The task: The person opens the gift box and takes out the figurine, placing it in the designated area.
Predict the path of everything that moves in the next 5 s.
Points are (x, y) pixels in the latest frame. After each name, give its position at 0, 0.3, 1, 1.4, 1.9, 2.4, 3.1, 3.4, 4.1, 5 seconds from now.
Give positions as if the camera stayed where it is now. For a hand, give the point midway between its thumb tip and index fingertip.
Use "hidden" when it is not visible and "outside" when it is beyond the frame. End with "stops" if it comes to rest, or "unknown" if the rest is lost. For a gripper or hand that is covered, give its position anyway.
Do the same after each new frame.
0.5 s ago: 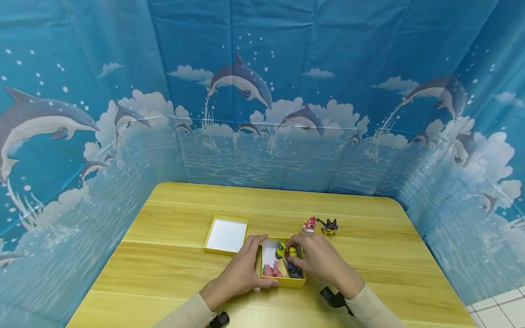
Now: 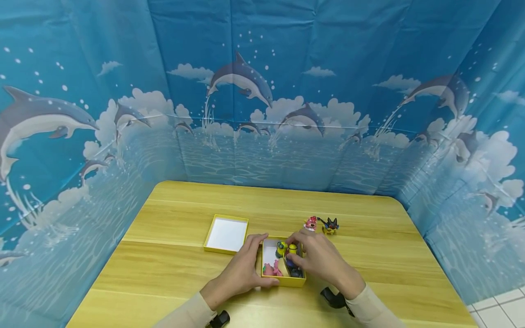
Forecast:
yellow minion figurine in dark blue outfit: (291, 253) (291, 253) (292, 250) (291, 250) (293, 248) (296, 248) (300, 245) (302, 244) (311, 239) (313, 238)
right hand: (295, 250) (292, 248) (294, 248) (293, 249) (295, 248) (297, 250) (304, 248) (311, 243) (321, 237) (320, 236)

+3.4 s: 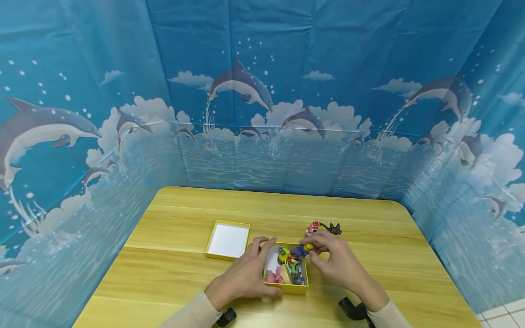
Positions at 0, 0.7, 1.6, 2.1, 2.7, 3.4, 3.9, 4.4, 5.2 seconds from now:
yellow minion figurine in dark blue outfit: (304, 250) (313, 245) (315, 244) (313, 244) (312, 247) (312, 248) (312, 248) hidden hidden
right hand: (312, 249) (323, 243) (322, 242) (321, 244) (319, 247) (320, 246) (316, 244) (301, 257) (286, 273)

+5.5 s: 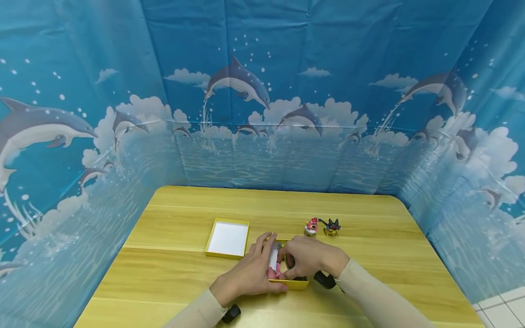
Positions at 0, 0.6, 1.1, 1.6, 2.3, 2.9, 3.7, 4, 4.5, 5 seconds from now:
pink bear figurine on round beige base: (281, 269) (284, 268) (285, 263) (286, 259) (288, 254) (298, 250) (315, 247) (322, 247) (333, 248) (335, 251)
right hand: (289, 273) (292, 269) (292, 262) (295, 257) (299, 253) (307, 249) (326, 248) (332, 248) (343, 248) (344, 248)

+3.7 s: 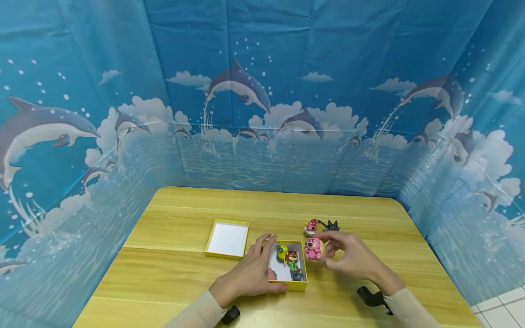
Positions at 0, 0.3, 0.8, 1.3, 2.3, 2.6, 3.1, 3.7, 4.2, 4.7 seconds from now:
pink bear figurine on round beige base: (314, 249) (321, 248) (332, 250) stops
right hand: (325, 249) (331, 249) (342, 250) (343, 250) (344, 251) (344, 250) (342, 249) (345, 248) (347, 245) (337, 243)

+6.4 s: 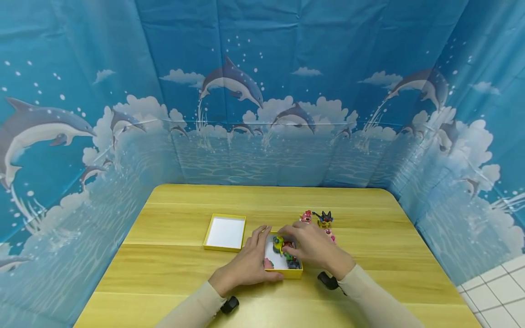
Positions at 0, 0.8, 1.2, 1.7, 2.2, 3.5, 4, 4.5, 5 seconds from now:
yellow and green minion figurine: (278, 244) (277, 243) (277, 243) (275, 244) (275, 243) (283, 240) (286, 239) (292, 238) (298, 238)
right hand: (289, 242) (282, 244) (281, 243) (280, 244) (280, 240) (290, 238) (293, 237) (299, 235) (304, 235)

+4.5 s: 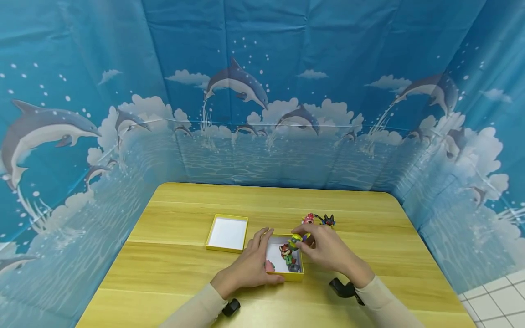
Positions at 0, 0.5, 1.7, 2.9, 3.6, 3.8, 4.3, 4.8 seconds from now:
yellow and green minion figurine: (294, 242) (300, 243) (311, 249) (310, 256) (310, 256) (310, 256) (310, 256) hidden
right hand: (302, 239) (306, 239) (317, 248) (316, 256) (315, 257) (315, 255) (314, 250) (301, 247)

